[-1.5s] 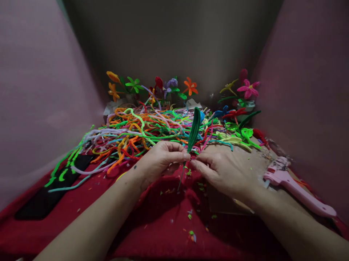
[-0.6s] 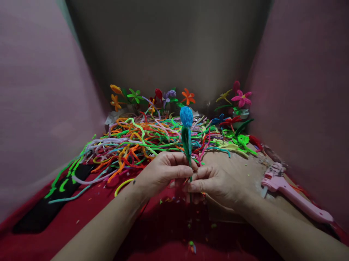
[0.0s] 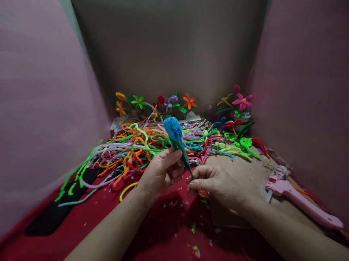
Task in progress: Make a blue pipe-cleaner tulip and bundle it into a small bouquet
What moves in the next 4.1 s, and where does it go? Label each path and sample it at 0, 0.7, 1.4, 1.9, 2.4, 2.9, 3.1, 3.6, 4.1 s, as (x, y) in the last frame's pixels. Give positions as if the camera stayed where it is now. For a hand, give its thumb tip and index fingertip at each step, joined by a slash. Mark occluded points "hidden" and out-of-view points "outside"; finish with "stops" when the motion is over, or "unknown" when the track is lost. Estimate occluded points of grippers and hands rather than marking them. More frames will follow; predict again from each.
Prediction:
blue pipe-cleaner tulip with green leaf: (176, 138) (156, 159) (175, 137) (179, 135) (189, 128) (180, 136) (173, 141) (193, 143) (194, 147)
left hand: (184, 153)/(187, 155) (187, 158)/(193, 166) (175, 160)/(181, 158) (169, 160)/(177, 154) (169, 151)/(170, 157) (192, 168)/(190, 166) (191, 169)/(189, 176) (193, 176)/(192, 180) (193, 176)/(189, 183)
right hand: (189, 186)/(192, 189) (191, 179)/(198, 192) (196, 169)/(193, 183) (197, 165)/(200, 181) (197, 165)/(195, 172) (191, 172)/(191, 176) (186, 178)/(190, 183) (200, 167)/(196, 164) (204, 163)/(199, 161)

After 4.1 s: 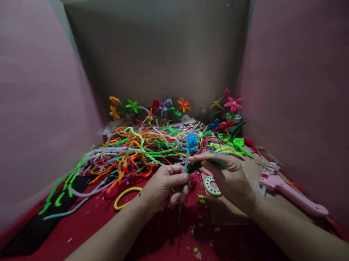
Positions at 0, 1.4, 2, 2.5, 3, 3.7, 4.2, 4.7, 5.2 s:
blue pipe-cleaner tulip with green leaf: (190, 146) (179, 136) (155, 126) (164, 130) (165, 127) (168, 115) (179, 115) (179, 118) (189, 120)
red pipe-cleaner flower with green leaf: (225, 125) (225, 125) (225, 125) (225, 125) (232, 102) (192, 125) (199, 131) (204, 133) (208, 129)
left hand: (191, 175)/(186, 182) (190, 174)/(183, 175) (183, 163)/(184, 169) (186, 168)/(184, 169) (186, 168)/(187, 169) (189, 155)/(191, 161) (191, 159)/(193, 154) (195, 161)/(195, 152) (199, 164)/(196, 162)
right hand: (200, 161)/(195, 158) (187, 189)/(182, 190) (195, 164)/(191, 165) (231, 135)/(234, 134) (229, 125)/(228, 130) (187, 154)/(186, 157) (189, 158)/(191, 161) (191, 159)/(191, 155) (195, 160)/(195, 164)

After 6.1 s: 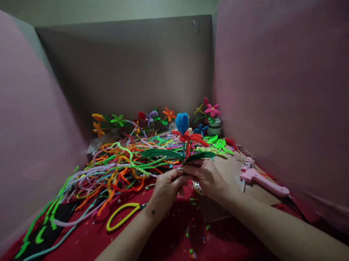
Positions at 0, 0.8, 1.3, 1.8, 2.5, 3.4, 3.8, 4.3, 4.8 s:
blue pipe-cleaner tulip with green leaf: (183, 127) (182, 127) (157, 119) (157, 120) (142, 122) (161, 120) (161, 121) (164, 121) (170, 123)
red pipe-cleaner flower with green leaf: (190, 138) (190, 139) (169, 131) (167, 131) (155, 130) (159, 130) (159, 131) (162, 131) (163, 133)
blue open-petal pipe-cleaner flower: (201, 130) (201, 130) (201, 130) (201, 130) (214, 114) (188, 139) (195, 140) stops
left hand: (188, 177)/(189, 183) (187, 178)/(187, 186) (176, 167)/(177, 177) (171, 165)/(173, 178) (168, 161)/(171, 173) (175, 166)/(173, 173) (176, 167)/(176, 176) (177, 167)/(176, 177) (180, 168)/(177, 175)
right hand: (182, 168)/(183, 168) (182, 170)/(187, 171) (184, 164)/(182, 162) (200, 134)/(203, 133) (195, 133)/(197, 135) (173, 164)/(176, 170) (175, 163)/(177, 166) (176, 165)/(178, 167) (176, 165)/(179, 165)

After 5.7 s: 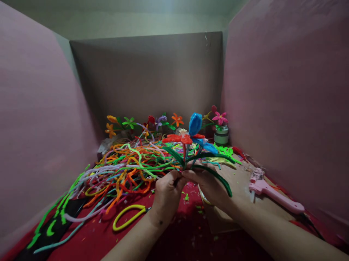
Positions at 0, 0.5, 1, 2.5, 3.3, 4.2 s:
blue pipe-cleaner tulip with green leaf: (195, 128) (202, 127) (198, 122) (200, 126) stops
red pipe-cleaner flower with green leaf: (182, 140) (182, 138) (187, 132) (185, 134) (181, 136) (187, 135)
blue open-petal pipe-cleaner flower: (205, 146) (207, 144) (210, 141) (208, 142) (208, 143) (209, 145)
left hand: (187, 177)/(186, 184) (186, 174)/(188, 178) (181, 172)/(185, 175) (189, 176)/(187, 180) (186, 177)/(188, 184) (190, 175)/(190, 186)

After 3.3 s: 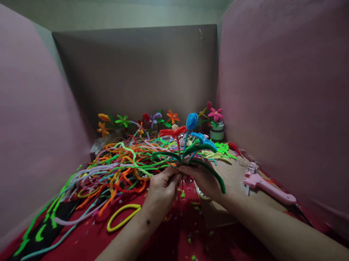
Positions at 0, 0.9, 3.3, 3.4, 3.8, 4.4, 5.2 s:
blue pipe-cleaner tulip with green leaf: (191, 125) (192, 124) (174, 124) (175, 124) (172, 124) (174, 129) (178, 121)
red pipe-cleaner flower with green leaf: (174, 133) (181, 132) (164, 142) (165, 142) (162, 146) (160, 150) (169, 137)
blue open-petal pipe-cleaner flower: (202, 140) (203, 141) (194, 137) (195, 137) (193, 136) (193, 141) (195, 133)
left hand: (180, 175)/(183, 181) (185, 173)/(185, 184) (187, 173)/(191, 189) (187, 173)/(190, 187) (184, 172)/(188, 182) (185, 175)/(188, 181) (187, 173)/(190, 185)
right hand: (179, 167)/(182, 173) (180, 168)/(183, 169) (180, 170)/(189, 187) (180, 170)/(186, 186) (181, 167)/(192, 184) (179, 171)/(185, 185) (180, 170)/(180, 180)

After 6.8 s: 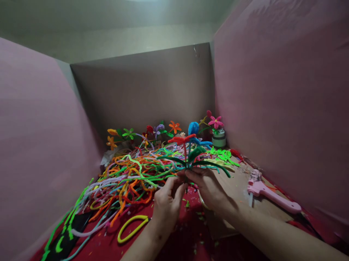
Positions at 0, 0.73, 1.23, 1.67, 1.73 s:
blue pipe-cleaner tulip with green leaf: (193, 131) (174, 142) (168, 146) stops
red pipe-cleaner flower with green leaf: (182, 140) (163, 155) (158, 161) stops
blue open-petal pipe-cleaner flower: (201, 143) (191, 154) (185, 156) stops
left hand: (187, 186)/(186, 183) (182, 179)/(182, 172) (179, 183)/(183, 176) (178, 184)/(180, 177) (177, 184)/(179, 175)
right hand: (185, 172)/(181, 175) (183, 181)/(179, 184) (184, 184)/(180, 190) (182, 184)/(177, 187) (182, 183)/(177, 187)

